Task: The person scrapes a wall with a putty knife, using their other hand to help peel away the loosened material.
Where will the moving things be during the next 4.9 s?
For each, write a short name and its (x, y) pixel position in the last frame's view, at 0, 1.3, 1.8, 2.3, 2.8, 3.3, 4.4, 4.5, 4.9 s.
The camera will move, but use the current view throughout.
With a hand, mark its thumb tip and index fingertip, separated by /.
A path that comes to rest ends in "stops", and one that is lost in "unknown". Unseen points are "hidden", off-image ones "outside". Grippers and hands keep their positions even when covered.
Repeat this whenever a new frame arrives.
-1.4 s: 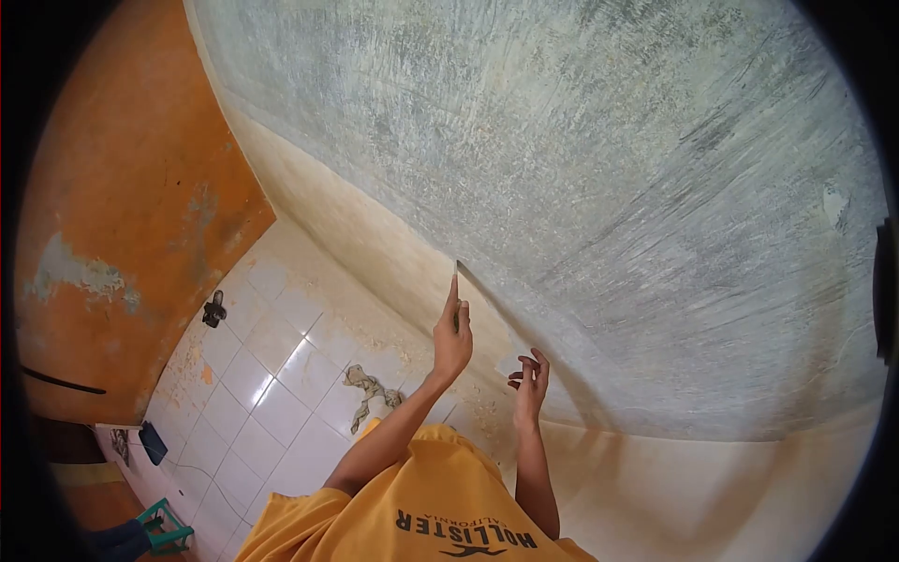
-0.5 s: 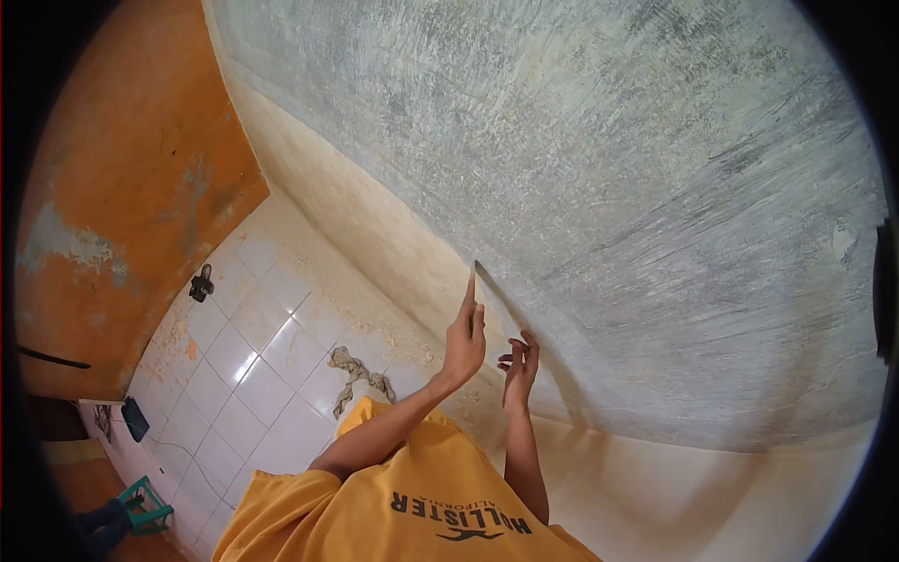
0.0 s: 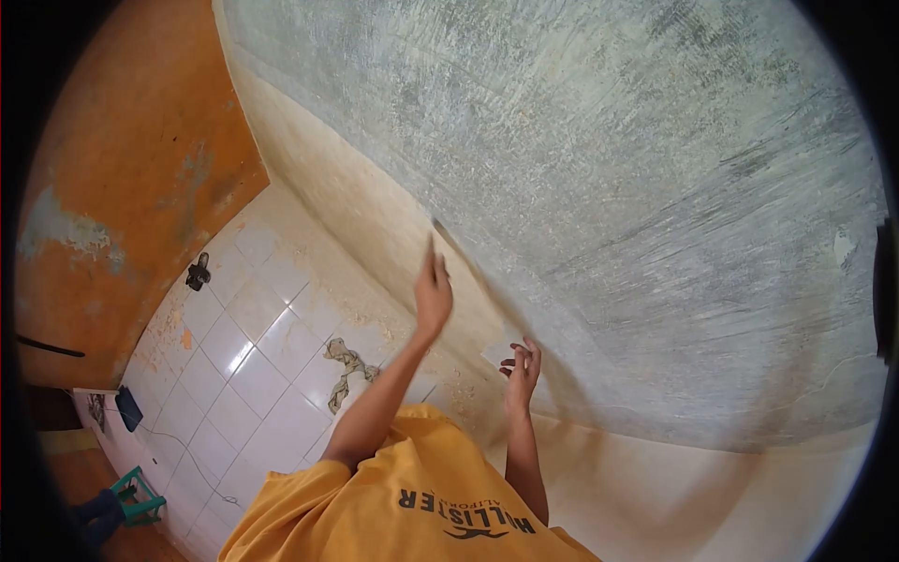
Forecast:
putty knife with green and white handle: (434, 251) (449, 264) (476, 290) (469, 284) (479, 293) (465, 279) (465, 279) (476, 289) (462, 273)
left hand: (449, 264)/(438, 239) (460, 273)/(449, 248) (480, 294)/(468, 267) (479, 290)/(467, 263) (475, 294)/(466, 269) (473, 292)/(464, 266) stops

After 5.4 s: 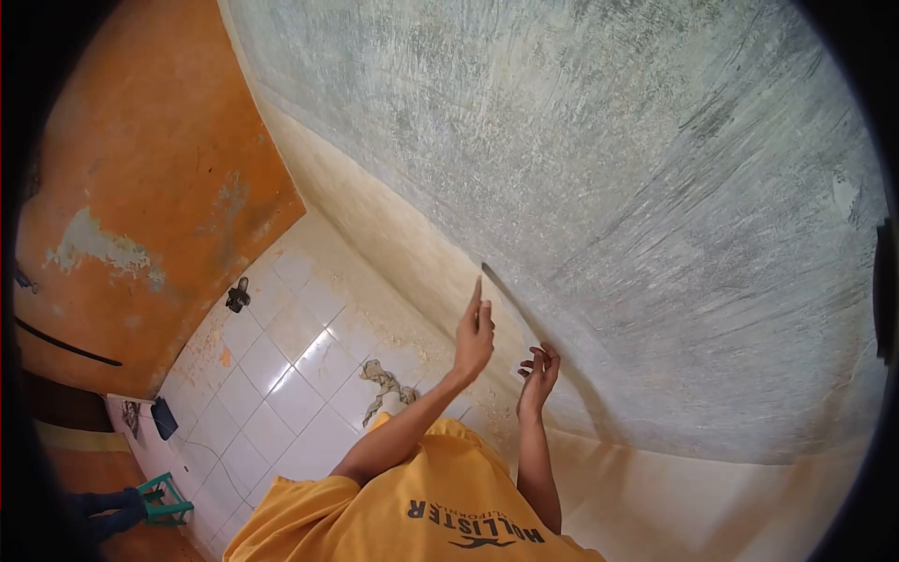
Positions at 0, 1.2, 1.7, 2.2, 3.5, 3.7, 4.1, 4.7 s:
putty knife with green and white handle: (480, 295) (467, 282) (477, 292) (461, 280) (456, 328) (454, 368) (415, 389) (358, 343)
left hand: (485, 299)/(475, 276) (474, 288)/(469, 270) (478, 294)/(472, 274) (469, 286)/(464, 270) (457, 334)/(455, 325) (449, 370)/(450, 366) (407, 383)/(407, 371) (286, 321)/(304, 323)
right hand: (538, 354)/(542, 345) (530, 351)/(535, 340) (520, 359)/(524, 348) (521, 367)/(524, 357) (511, 376)/(506, 367) (484, 381)/(473, 375) (419, 387)/(426, 369) (360, 340)/(367, 333)

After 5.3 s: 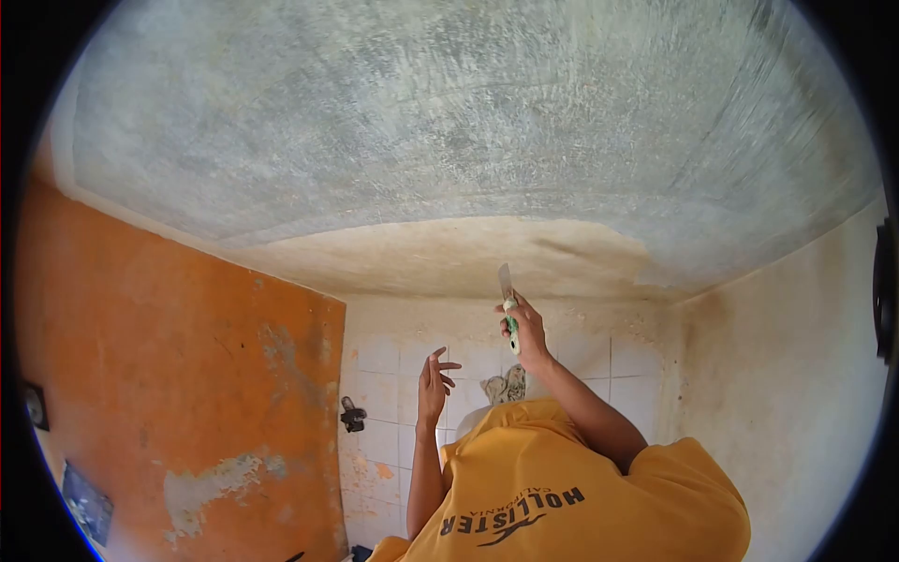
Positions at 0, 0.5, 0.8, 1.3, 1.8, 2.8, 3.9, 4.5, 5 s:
putty knife with green and white handle: (510, 305) (550, 286) (508, 260) (484, 246) (471, 245) (480, 244) (484, 246) (494, 244) (492, 247)
left hand: (433, 355)/(445, 349) (414, 301)/(419, 290) (379, 260)/(363, 236) (387, 240)/(357, 207) (388, 245)/(360, 208) (390, 246)/(361, 209) (394, 252)/(362, 215) (417, 257)/(382, 218) (420, 255)/(384, 217)
right hand: (509, 307)/(506, 291) (550, 293)/(549, 278) (507, 265)/(510, 254) (483, 244)/(488, 237) (470, 243)/(477, 236) (481, 243)/(485, 235) (481, 245)/(489, 240) (492, 243)/(495, 236) (492, 245)/(494, 237)

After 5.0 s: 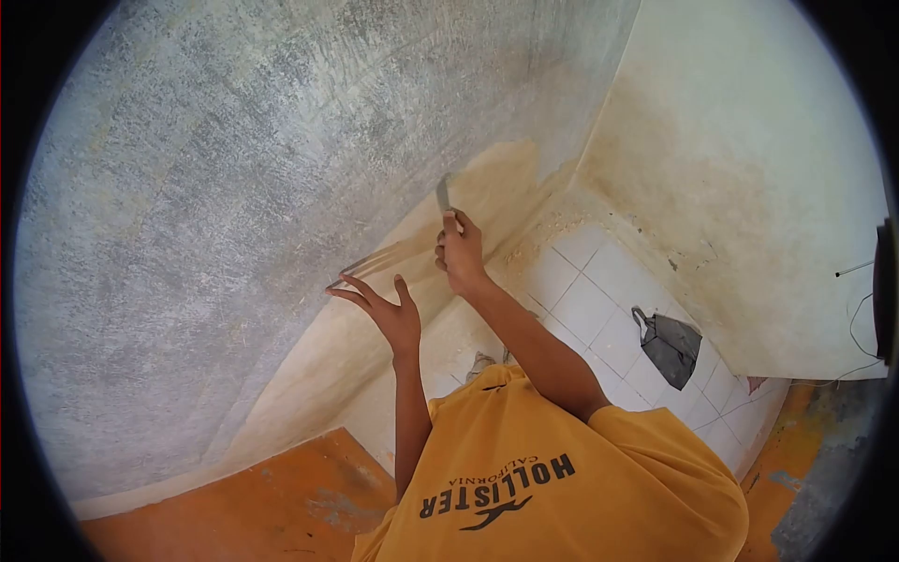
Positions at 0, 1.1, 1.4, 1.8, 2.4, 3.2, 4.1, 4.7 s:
putty knife with green and white handle: (448, 215) (453, 214) (449, 213) (458, 211) (457, 205) (463, 206) (457, 208) (464, 205)

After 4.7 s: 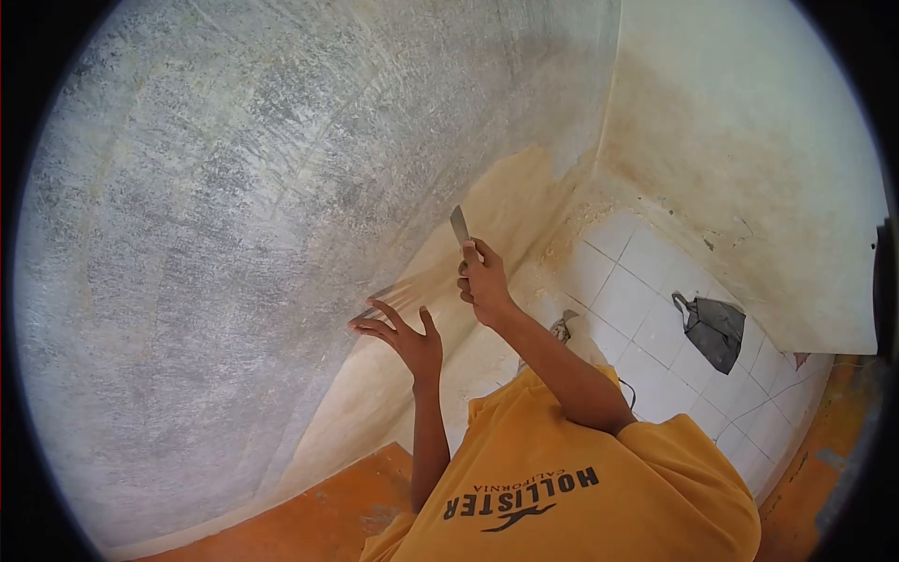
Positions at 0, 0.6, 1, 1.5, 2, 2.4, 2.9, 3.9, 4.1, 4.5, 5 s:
left hand: (421, 308)/(371, 298) (430, 305)/(377, 296) (432, 305)/(377, 297) (435, 305)/(379, 296) (434, 305)/(379, 297) (435, 303)/(384, 293) (440, 299)/(388, 291) (439, 307)/(385, 299) (444, 306)/(392, 296) unknown
right hand: (463, 242)/(455, 245) (471, 231)/(463, 233) (471, 233)/(463, 231) (473, 233)/(467, 223) (462, 237)/(461, 228) (469, 236)/(464, 228) (465, 236)/(461, 228) (466, 233)/(463, 225) (461, 239)/(457, 232) stops

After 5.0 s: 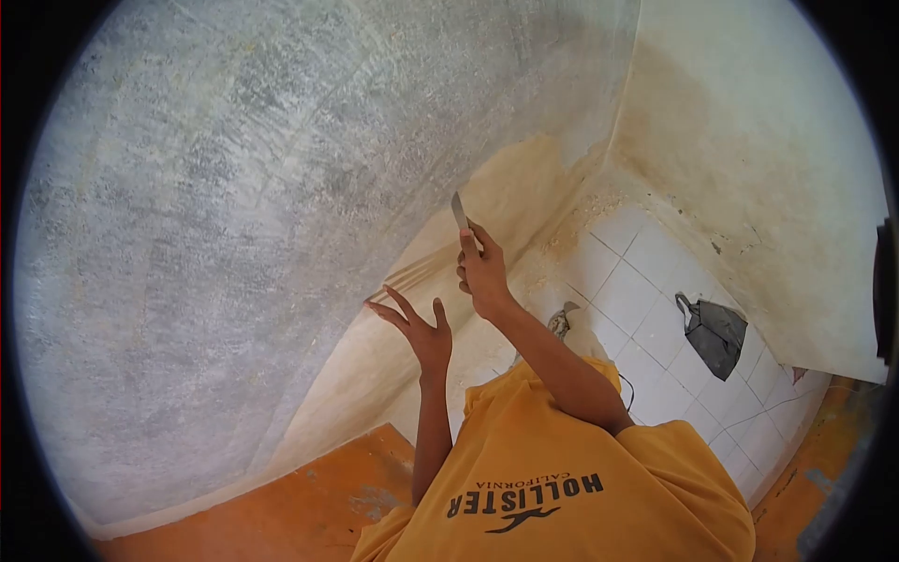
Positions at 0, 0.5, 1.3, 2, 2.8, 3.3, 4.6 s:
putty knife with green and white handle: (465, 232) (440, 242) (458, 224) (520, 193) (516, 162) (504, 167) (464, 210)
right hand: (462, 231)/(459, 223) (438, 241)/(434, 230) (458, 222)/(455, 224) (516, 195)/(513, 188) (515, 159)/(513, 162) (506, 167)/(493, 167) (468, 217)/(456, 208)

